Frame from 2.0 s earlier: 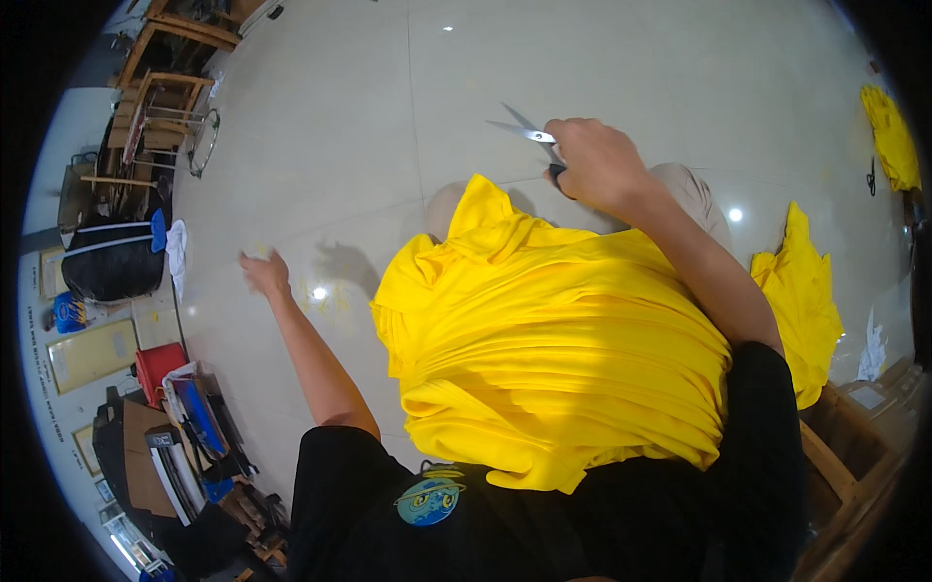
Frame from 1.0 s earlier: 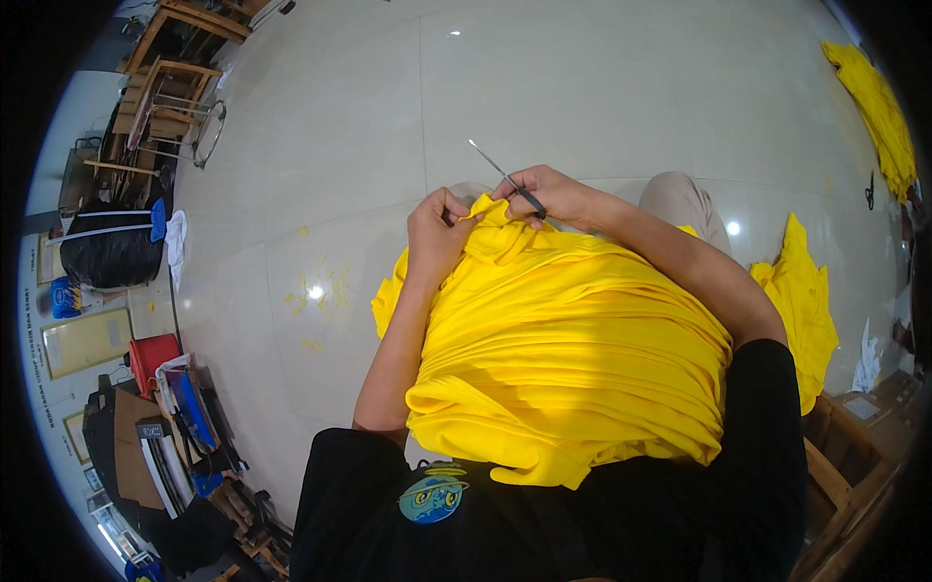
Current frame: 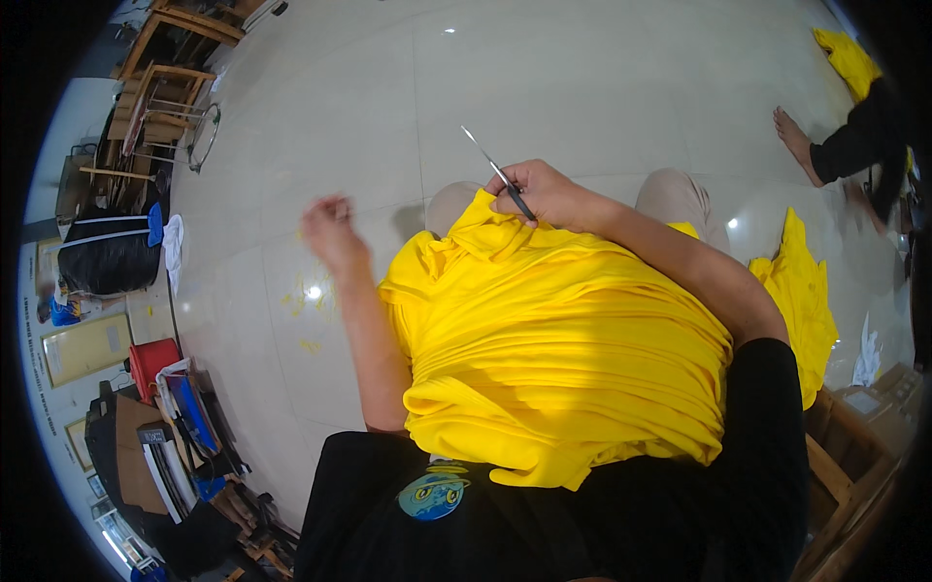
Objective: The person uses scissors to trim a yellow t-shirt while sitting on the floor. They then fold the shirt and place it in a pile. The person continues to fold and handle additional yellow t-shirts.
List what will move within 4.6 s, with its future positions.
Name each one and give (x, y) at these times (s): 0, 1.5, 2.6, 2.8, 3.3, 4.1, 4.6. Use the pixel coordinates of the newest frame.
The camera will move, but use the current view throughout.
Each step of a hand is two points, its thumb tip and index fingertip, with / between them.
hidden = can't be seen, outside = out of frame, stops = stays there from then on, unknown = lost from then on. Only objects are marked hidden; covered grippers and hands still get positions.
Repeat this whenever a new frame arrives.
black-handled scissors: (504, 179) (513, 170) (497, 174) (500, 173) (504, 159) (745, 206) hidden
large stack of yellow t-shirts: (561, 346) (565, 344) (564, 351) (565, 350) (563, 344) (563, 341) (581, 351)
left hand: (323, 201)/(332, 198) (472, 197)/(471, 190) (457, 200)/(468, 210) (461, 198)/(474, 207) (463, 199)/(469, 200) (338, 264)/(332, 247) (438, 385)/(394, 302)
right hand: (494, 206)/(490, 201) (495, 199)/(490, 193) (477, 203)/(486, 202) (478, 200)/(484, 200) (485, 183)/(488, 177) (709, 233)/(712, 199) (718, 387)/(719, 335)

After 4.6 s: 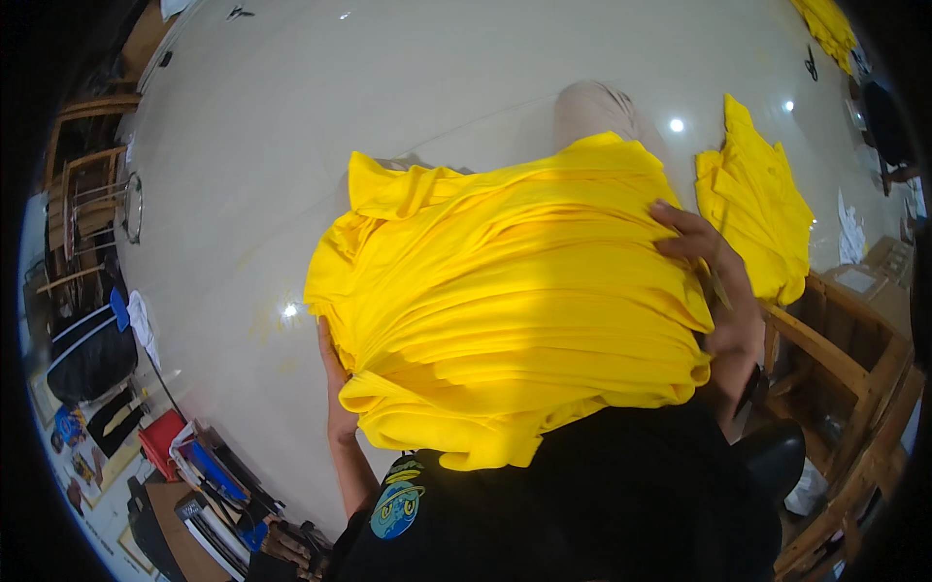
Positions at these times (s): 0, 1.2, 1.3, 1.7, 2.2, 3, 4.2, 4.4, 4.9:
black-handled scissors: hidden (768, 190) (747, 272) (675, 150) (580, 50) (612, 312) (652, 47) (734, 104) (680, 151)
large stack of yellow t-shirts: (517, 303) (498, 245) (491, 245) (495, 250) (481, 229) (476, 217) (473, 168) (479, 162) (457, 169)
left hand: (393, 374)/(330, 305) (421, 399)/(358, 325) (436, 405)/(368, 338) (427, 378)/(380, 346) (296, 226)/(295, 192) (444, 358)/(416, 335) (318, 114)/(307, 84) (371, 182)/(346, 118) (221, 178)/(232, 166)
right hand: (681, 309)/(667, 249) (703, 242)/(714, 197) (685, 338)/(702, 287) (638, 337)/(672, 315) (571, 78)/(575, 44) (620, 345)/(630, 306) (626, 53)/(632, 55) (714, 85)/(726, 86) (620, 170)/(647, 151)

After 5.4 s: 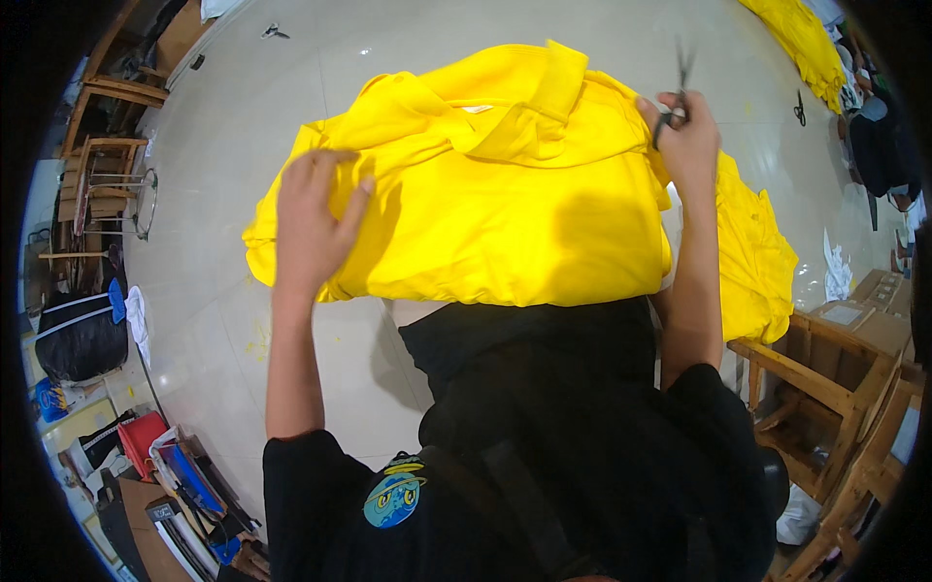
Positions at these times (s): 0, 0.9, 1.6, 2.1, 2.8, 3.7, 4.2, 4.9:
black-handled scissors: (680, 99) (642, 237) (899, 268) (913, 302) (824, 84) (530, 110) (519, 164) (535, 163)
large stack of yellow t-shirts: (473, 186) (488, 179) (726, 121) (865, 129) outside outside stops
left hand: (352, 185)/(341, 159) (319, 235)/(334, 222) outside outside outside (363, 296)/(337, 293) (322, 297)/(298, 288) (271, 287)/(252, 284)
right hand: (635, 103)/(663, 102) (590, 239)/(616, 225) (858, 228)/(849, 195) (890, 268)/(892, 246) (801, 74)/(803, 77) (534, 138)/(543, 121) (531, 187)/(534, 171) (531, 198)/(546, 175)

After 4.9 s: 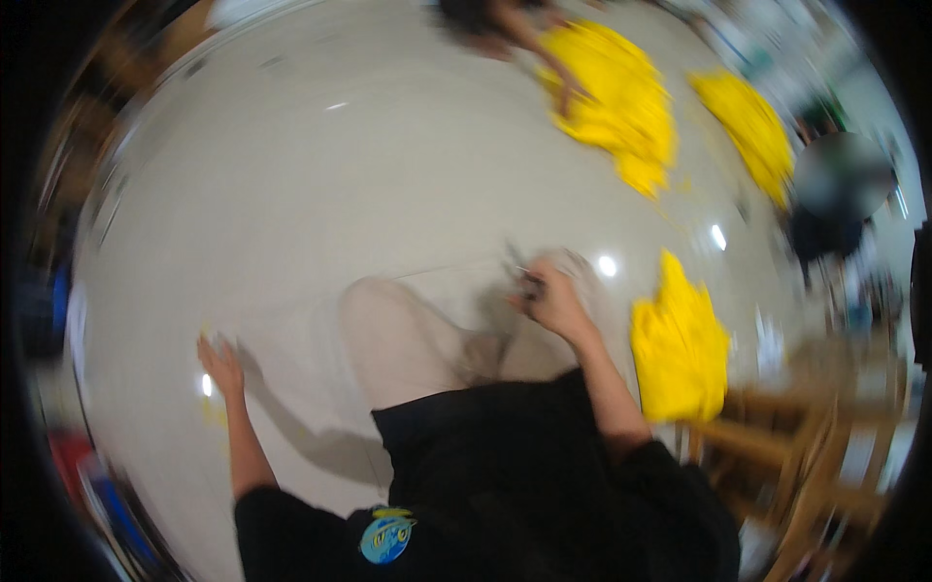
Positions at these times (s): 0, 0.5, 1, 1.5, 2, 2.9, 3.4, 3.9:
black-handled scissors: (527, 276) (625, 303) (596, 291) (599, 296) (607, 309) (612, 318) stops
left hand: (227, 345)/(207, 336) (226, 326)/(210, 320) (405, 280)/(403, 261) (455, 304)/(456, 289) (460, 304)/(461, 290) (466, 305)/(465, 291) (459, 304)/(459, 292) (468, 298)/(469, 289)
right hand: (509, 302)/(524, 282) (612, 310)/(622, 302) (582, 306)/(590, 302) (585, 314)/(590, 311) (589, 320)/(594, 319) (754, 369)/(752, 374) (661, 386)/(659, 402) (687, 368)/(686, 365)

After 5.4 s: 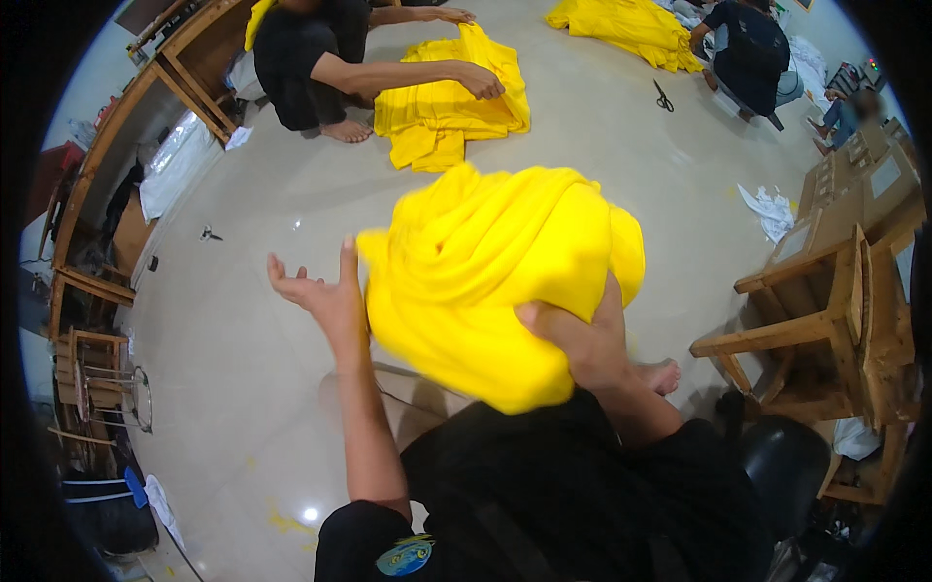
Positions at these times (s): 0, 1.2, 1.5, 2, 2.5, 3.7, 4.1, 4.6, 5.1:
smaller stack of yellow t-shirts: (495, 279) (575, 222) (570, 53) (589, 131) (562, 141) (500, 223) (501, 196) (564, 175) (618, 60)
left hand: (344, 242)/(316, 239) (348, 347)/(344, 338) (352, 352)/(351, 348) (315, 374)/(298, 373) (321, 405)/(301, 406) (442, 275)/(422, 283) (418, 227)/(417, 224) (499, 51)/(504, 59) outside
right hand: (522, 306)/(521, 250) (662, 122)/(638, 112) outside (511, 171)/(520, 167) (543, 155)/(583, 160) (541, 247)/(555, 238) (579, 192)/(588, 194) (704, 147)/(696, 153) (640, 60)/(632, 67)

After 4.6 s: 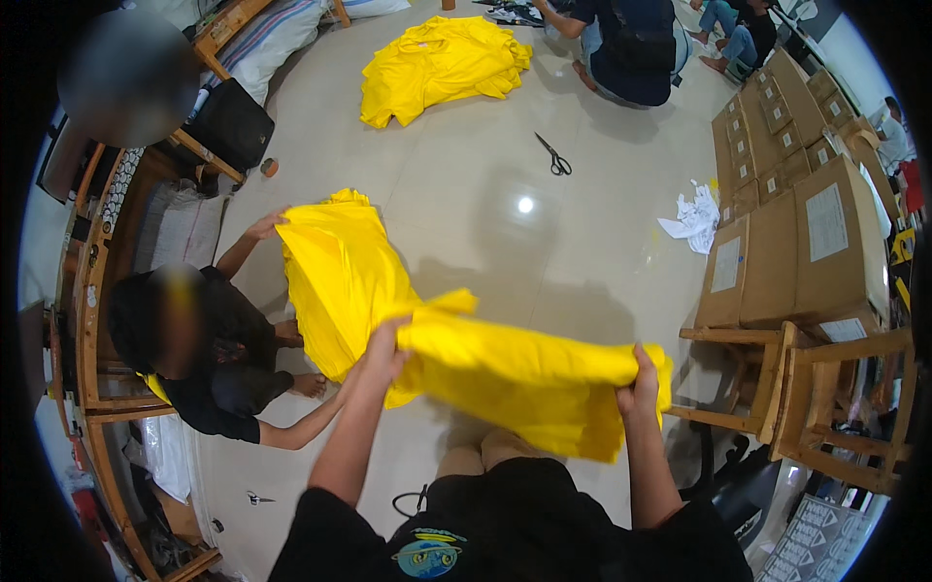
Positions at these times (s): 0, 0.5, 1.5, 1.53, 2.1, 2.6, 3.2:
smaller stack of yellow t-shirts: (517, 378) (497, 164) (479, 193) stops
left hand: (404, 318)/(409, 310) (349, 156)/(346, 162) (440, 473)/(406, 460) (440, 475)/(405, 462) (431, 513)/(434, 509) (432, 571)/(433, 569) outside
right hand: (635, 341)/(627, 337) (549, 255)/(541, 254) (615, 451)/(627, 441) (609, 455)/(621, 443) (565, 460)/(566, 455) (557, 438)/(561, 423) (559, 444)/(565, 443)

